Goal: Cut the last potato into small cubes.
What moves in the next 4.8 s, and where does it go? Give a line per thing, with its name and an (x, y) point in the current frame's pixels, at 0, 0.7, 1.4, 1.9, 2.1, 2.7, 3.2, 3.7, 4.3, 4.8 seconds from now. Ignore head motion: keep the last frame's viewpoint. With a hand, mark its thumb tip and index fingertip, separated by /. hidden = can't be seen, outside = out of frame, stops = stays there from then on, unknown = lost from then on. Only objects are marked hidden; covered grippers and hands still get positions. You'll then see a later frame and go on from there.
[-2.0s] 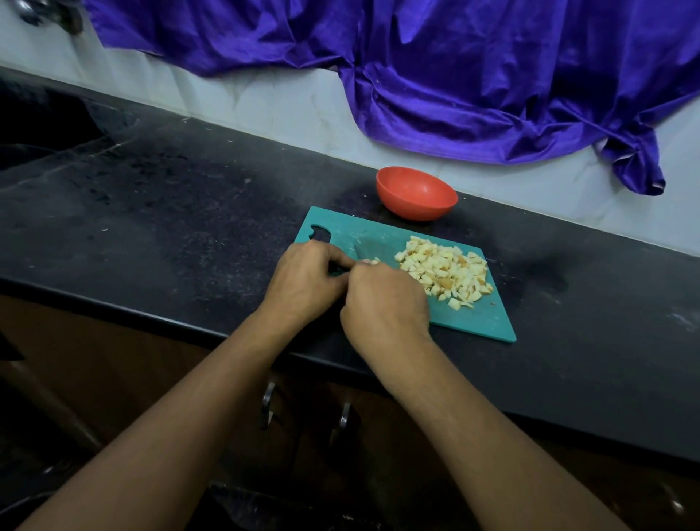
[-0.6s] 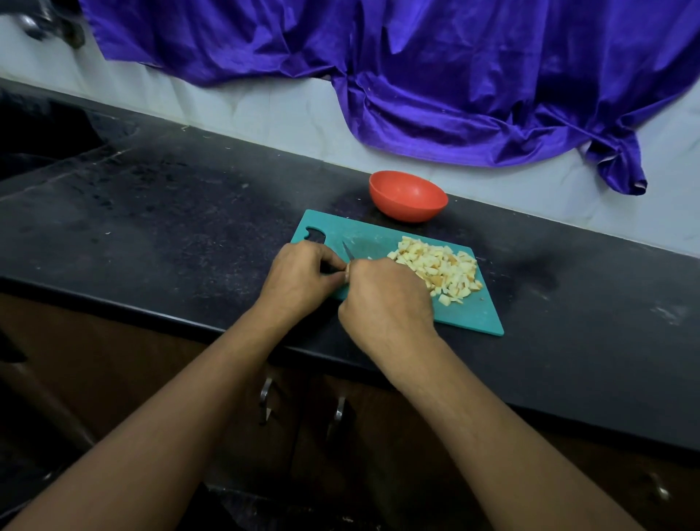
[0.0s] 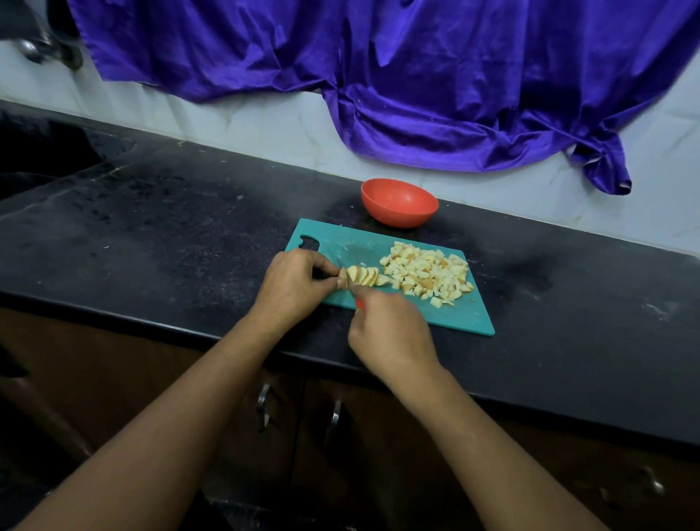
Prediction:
small knife with orange handle: (355, 296) (408, 259) (405, 260) (401, 267) (394, 270) (376, 284) (373, 276) (375, 266) (386, 270) (372, 283)
small potato: (357, 276) (362, 276) (372, 272) (359, 269) (355, 271) stops
left hand: (342, 279)/(342, 271) (374, 286)/(352, 253) (384, 270)/(371, 260) (365, 273)/(365, 253) (361, 278)/(364, 254) (367, 279)/(359, 256) (361, 274)/(355, 263) (361, 276)/(345, 273) (359, 275)/(347, 272) (359, 278)/(351, 259)
right hand: (358, 306)/(352, 273) (413, 282)/(414, 254) (411, 281)/(413, 254) (404, 285)/(404, 258) (399, 289)/(395, 264) (383, 293)/(379, 268) (383, 294)/(378, 266) (387, 282)/(382, 259) (396, 275)/(392, 258) (378, 286)/(371, 265)

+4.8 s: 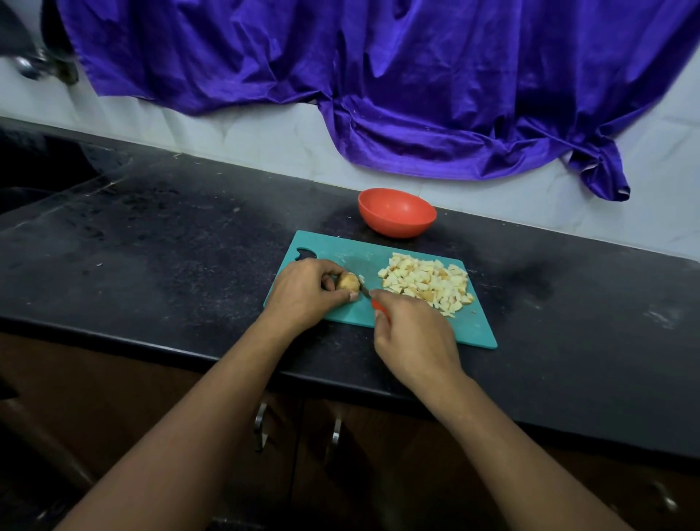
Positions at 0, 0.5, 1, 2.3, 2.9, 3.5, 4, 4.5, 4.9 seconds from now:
small knife with orange handle: (371, 298) (378, 286) (357, 275) (358, 275) (351, 271) (360, 303) (363, 278) (352, 277) (347, 269)
left hand: (357, 292)/(349, 272) (355, 290)/(347, 271) (354, 293)/(346, 278) (353, 286)/(350, 276) (349, 286)/(343, 277) (351, 288)/(346, 277) (349, 287)/(342, 282) (347, 287)/(342, 276) (344, 286)/(337, 280)
right hand: (376, 301)/(369, 279) (386, 294)/(381, 274) (365, 294)/(356, 269) (368, 292)/(378, 308) (360, 304)/(363, 304) (360, 329)/(366, 323) (368, 302)/(378, 317) (357, 309)/(363, 310) (351, 305)/(357, 304)

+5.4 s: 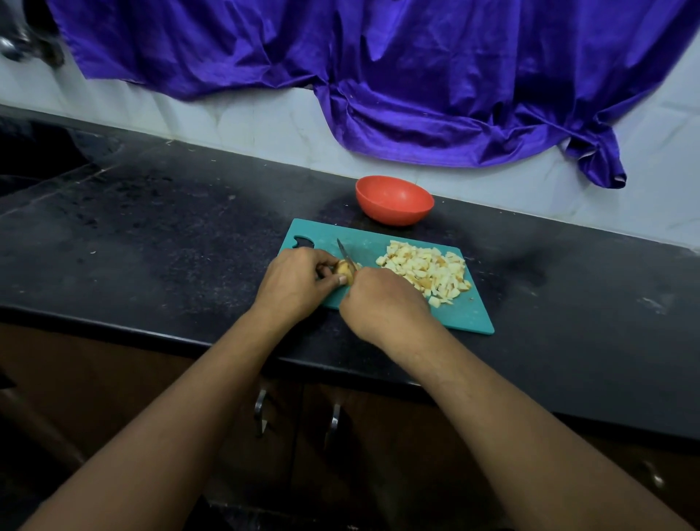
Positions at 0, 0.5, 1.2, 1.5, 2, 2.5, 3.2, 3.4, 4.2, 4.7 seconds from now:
small knife with orange handle: (347, 257) (350, 264) (354, 284) (358, 292) (357, 279) (351, 267) (346, 263) (344, 260) (346, 256) (349, 274)
right hand: (351, 292)/(357, 289) (350, 302)/(357, 296) (349, 313)/(358, 309) (354, 321)/(360, 315) (358, 298)/(362, 313) (352, 292)/(360, 302) (348, 298)/(353, 296) (348, 298)/(352, 292) (349, 295)/(354, 291) (346, 309)/(356, 303)

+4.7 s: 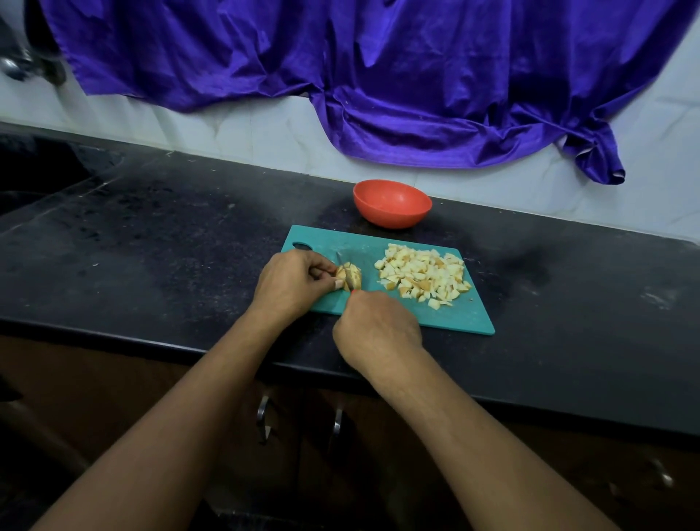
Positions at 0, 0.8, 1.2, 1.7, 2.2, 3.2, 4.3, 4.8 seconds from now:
small knife with orange handle: (347, 278) (350, 286) (355, 295) (352, 291) (362, 268) (402, 249) stops
small potato: (348, 277) (349, 277) (351, 277) (349, 277) (348, 277) (350, 268) (362, 262) (355, 283)
left hand: (341, 281)/(335, 270) (341, 284)/(335, 272) (343, 281)/(335, 269) (339, 278)/(333, 268) (339, 279)/(332, 262) (371, 279)/(354, 263) (368, 263)/(373, 258) (364, 280)/(361, 276)
right hand: (344, 314)/(355, 307) (343, 316)/(353, 310) (351, 311)/(359, 323) (352, 321)/(359, 314) (365, 286)/(371, 306) (399, 279)/(397, 306) stops

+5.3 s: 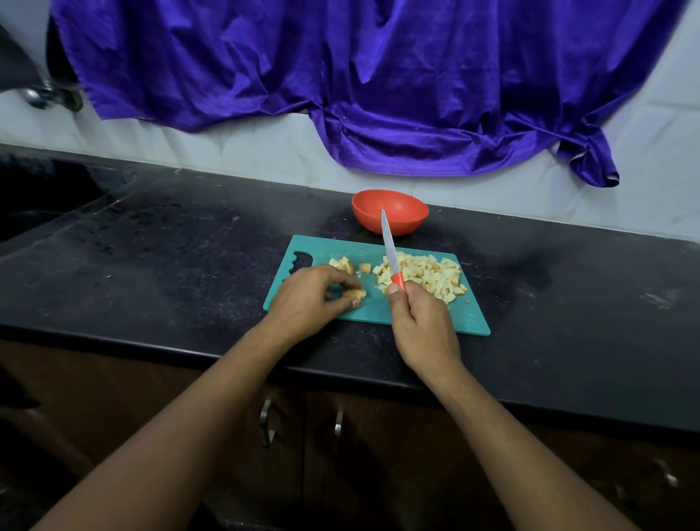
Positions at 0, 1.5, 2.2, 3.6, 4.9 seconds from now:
small knife with orange handle: (393, 256) (360, 294) (369, 298) (360, 298) (348, 306)
small potato: (353, 294) (352, 294) (350, 294) (350, 296) (340, 267)
left hand: (360, 298)/(360, 279) (351, 293)/(347, 283) (351, 296)/(347, 282) (343, 297)/(343, 289) (317, 286)/(325, 277)
right hand: (389, 283)/(390, 308) (358, 319)/(369, 316) (369, 313)/(377, 333) (362, 318)/(371, 333) (357, 324)/(371, 342)

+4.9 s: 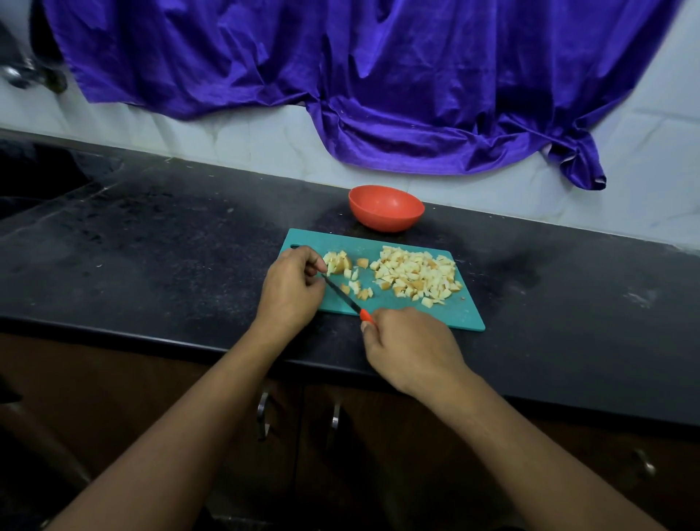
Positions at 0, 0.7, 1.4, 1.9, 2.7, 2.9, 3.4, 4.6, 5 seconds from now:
small knife with orange handle: (349, 300) (388, 274) (391, 270) (391, 270) (386, 283) (369, 287) (356, 288) (362, 293) (356, 295)
small potato: (338, 263) (338, 263) (350, 263) (349, 260) (346, 288) stops
left hand: (316, 280)/(324, 271) (320, 278)/(329, 272) (350, 260)/(354, 258) (360, 264)/(361, 259) (347, 288)/(344, 286) (349, 286)/(344, 287) (346, 287)/(344, 291) (342, 288)/(345, 285) (340, 288)/(345, 288)
right hand: (357, 318)/(371, 336) (393, 291)/(403, 314) (398, 291)/(403, 311) (398, 290)/(402, 310) (390, 296)/(390, 283) (377, 300)/(377, 294) (360, 310)/(370, 301) (366, 311)/(375, 325) (362, 320)/(372, 317)

